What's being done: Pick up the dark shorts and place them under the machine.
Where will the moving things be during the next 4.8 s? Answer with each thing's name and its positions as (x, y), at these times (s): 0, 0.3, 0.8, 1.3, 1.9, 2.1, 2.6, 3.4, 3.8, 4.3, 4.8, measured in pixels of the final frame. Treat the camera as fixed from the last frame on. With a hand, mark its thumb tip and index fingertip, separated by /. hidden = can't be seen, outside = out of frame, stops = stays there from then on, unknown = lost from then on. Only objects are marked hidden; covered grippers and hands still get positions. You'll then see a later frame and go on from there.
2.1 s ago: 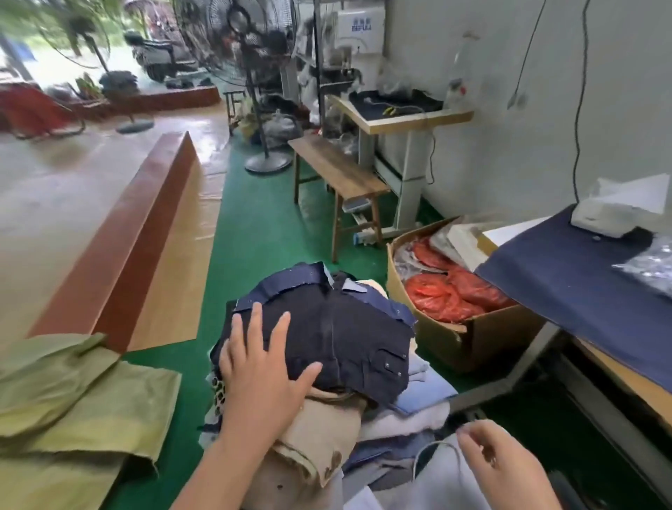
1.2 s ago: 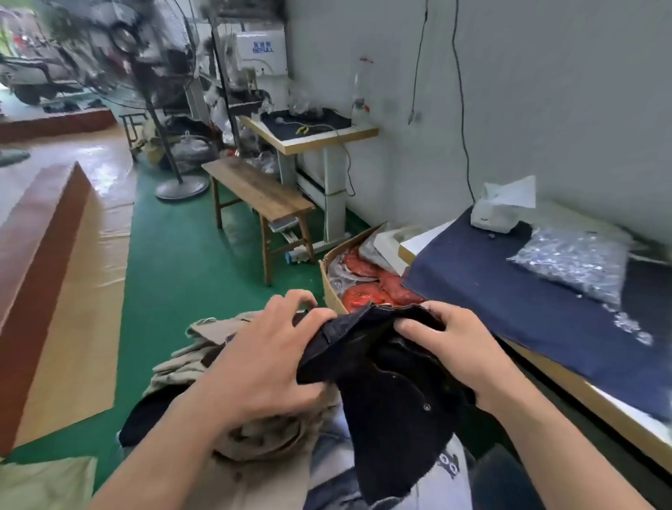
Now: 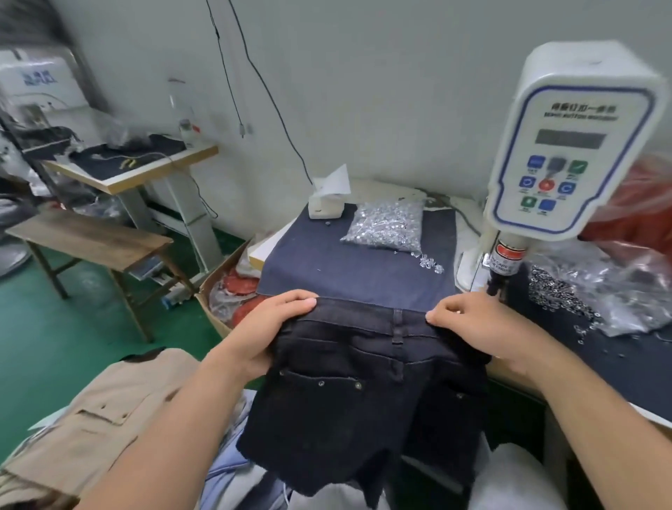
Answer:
dark denim shorts: (368, 389) (338, 384) (431, 400) (428, 338) (427, 350) (429, 349) (428, 348) (430, 350) (430, 351) (435, 356) (540, 403)
small metal button cap: hidden hidden hidden hidden hidden hidden (537, 281) (495, 293) (496, 291) hidden hidden
left hand: (318, 303)/(322, 304) (368, 285)/(381, 296) (406, 389)/(414, 339) (439, 255)/(427, 276) (443, 267)/(432, 276) (443, 268)/(430, 277) (442, 268)/(430, 277) (442, 267)/(429, 277) (442, 267)/(429, 277) (451, 286)/(444, 303) (421, 264)/(424, 270)
right hand: (424, 314)/(431, 330) (356, 387)/(388, 277) (427, 367)/(437, 369) (559, 285)/(546, 290) (550, 289)/(549, 295) (547, 291)/(550, 298) (532, 287)/(532, 286) (489, 297)/(488, 301) (491, 293)/(487, 298) (501, 312)/(492, 316) (514, 328)/(568, 348)

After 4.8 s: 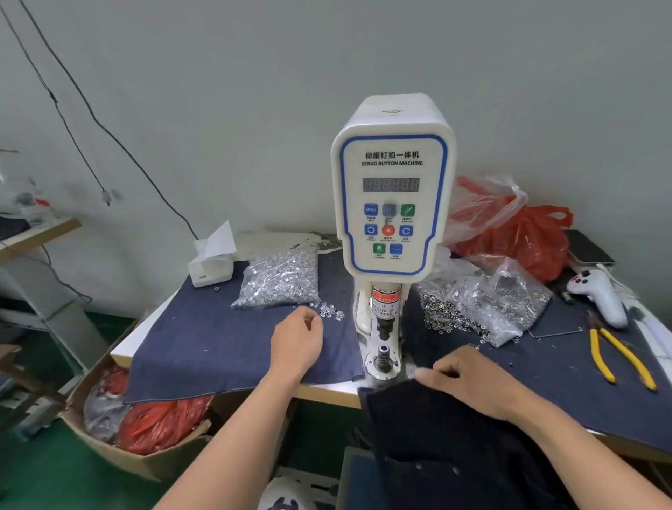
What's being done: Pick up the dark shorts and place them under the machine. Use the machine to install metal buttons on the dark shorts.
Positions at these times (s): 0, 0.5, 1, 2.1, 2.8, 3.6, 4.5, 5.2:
dark denim shorts: (452, 452) (450, 442) (452, 450) (453, 457) (456, 456) (410, 454) (425, 488) (415, 463)
small silver button backing: hidden hidden hidden (383, 338) (386, 351) stops
left hand: (316, 318)/(321, 323) (321, 308)/(322, 307) (319, 310)/(321, 309) (381, 340)/(381, 342) (368, 348)/(370, 345) (359, 394)/(383, 390) (423, 444)/(399, 356) (369, 375)/(382, 385)
right hand: (413, 370)/(464, 377) (414, 371)/(462, 380) (413, 370)/(464, 380) (415, 367)/(463, 384) (416, 367)/(464, 383) (446, 353)/(470, 380) (416, 419)/(393, 405) (435, 393)/(428, 390)

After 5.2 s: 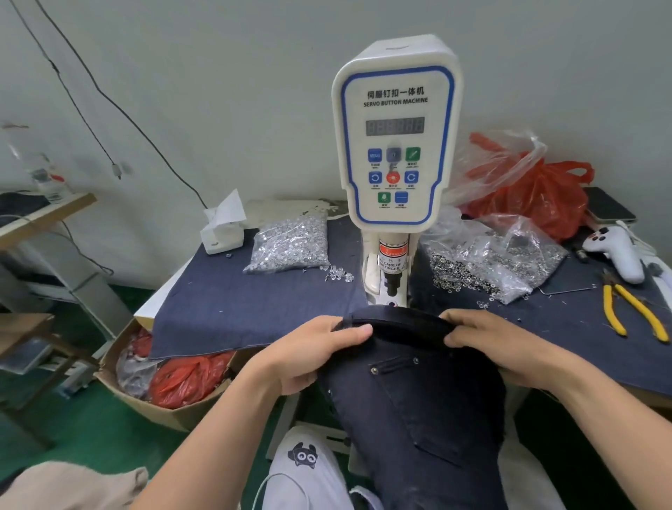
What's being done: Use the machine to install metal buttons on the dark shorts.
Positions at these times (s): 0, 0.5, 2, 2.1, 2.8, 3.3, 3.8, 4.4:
dark denim shorts: (420, 405) (390, 411) (377, 414) (375, 421) (406, 391) (410, 389) stops
left hand: (376, 326)/(389, 336) (382, 324)/(394, 331) (367, 342)/(363, 354) (372, 344)/(364, 360) (371, 305)/(374, 319) (366, 304)/(374, 317) stops
right hand: (441, 343)/(434, 341) (404, 390)/(396, 367) (393, 380)/(396, 370) (395, 384)/(404, 374) (407, 315)/(408, 330) (407, 303)/(404, 322) (410, 302)/(410, 316) (410, 301)/(408, 314)

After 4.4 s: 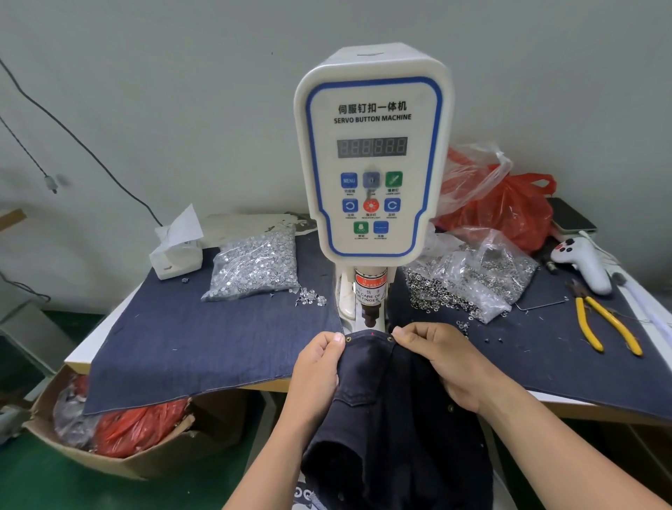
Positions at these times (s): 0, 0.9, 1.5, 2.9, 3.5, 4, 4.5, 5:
dark denim shorts: (397, 426) (398, 422) (394, 463) (313, 439) (303, 424) stops
small metal button cap: hidden hidden hidden hidden hidden (421, 307) (386, 333) (372, 327)
small silver button backing: hidden hidden hidden hidden hidden hidden (314, 314) (341, 333)
left hand: (339, 335)/(349, 352) (338, 336)/(350, 353) (359, 347)/(366, 366) (309, 330)/(287, 360) (297, 303)/(291, 303) (293, 298)/(297, 296) (312, 315)/(312, 306) (339, 335)/(340, 333)
right hand: (391, 330)/(388, 345) (390, 330)/(392, 347) (383, 361)/(379, 369) (448, 301)/(446, 308) (421, 308)/(417, 306) (430, 309)/(426, 306) (389, 334)/(388, 332) (373, 330)/(372, 333)

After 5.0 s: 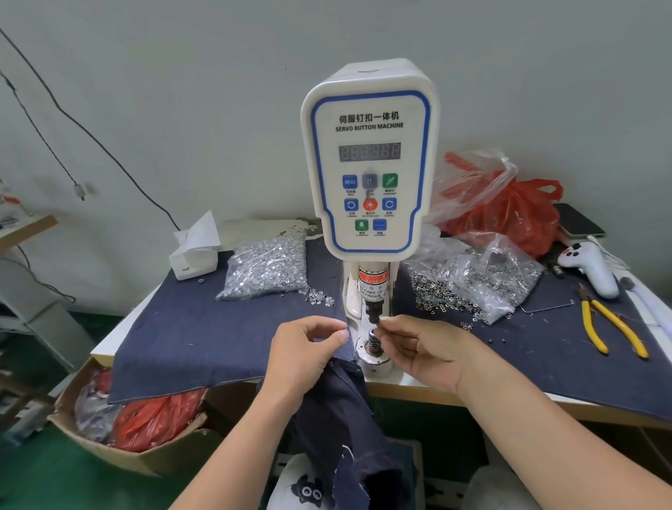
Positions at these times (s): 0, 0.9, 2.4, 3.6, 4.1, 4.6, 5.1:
dark denim shorts: (346, 436) (346, 436) (377, 442) (384, 414) (389, 411) (386, 411) (383, 407)
small silver button backing: (346, 329) (369, 326) (378, 333) hidden hidden hidden hidden
left hand: (345, 332)/(345, 329) (366, 326)/(368, 326) (368, 335)/(363, 350) (355, 331)/(353, 349) (357, 327)/(355, 343) (342, 326)/(343, 325) (343, 324)/(344, 322)
right hand: (377, 326)/(376, 330) (402, 312)/(389, 324) (378, 371)/(383, 368) (401, 331)/(422, 349) (403, 328)/(423, 339) stops

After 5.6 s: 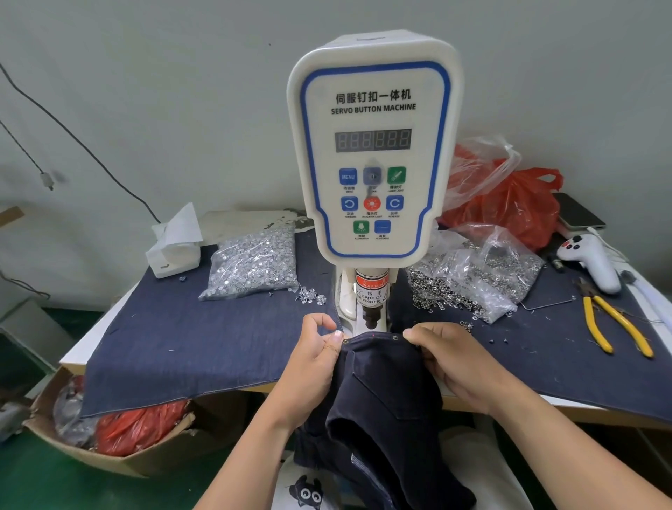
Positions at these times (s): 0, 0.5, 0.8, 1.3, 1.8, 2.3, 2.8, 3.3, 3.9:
dark denim shorts: (380, 421) (383, 424) (387, 460) (325, 476) (378, 502) (378, 493) (389, 458) (355, 442) (359, 448)
left hand: (336, 328)/(338, 328) (341, 332)/(343, 334) (385, 383)/(371, 394) (249, 358)/(227, 373) (372, 443)/(368, 412) (389, 441)/(364, 434) (380, 378)/(365, 405) (339, 347)/(314, 370) (340, 346)/(322, 376)
right hand: (401, 335)/(423, 348) (401, 341)/(418, 354) (381, 367)/(376, 375) (396, 427)/(390, 421) (375, 424)/(389, 402) (405, 467)/(430, 445) (413, 353)/(420, 367) (435, 304)/(440, 314) (427, 311)/(426, 315)

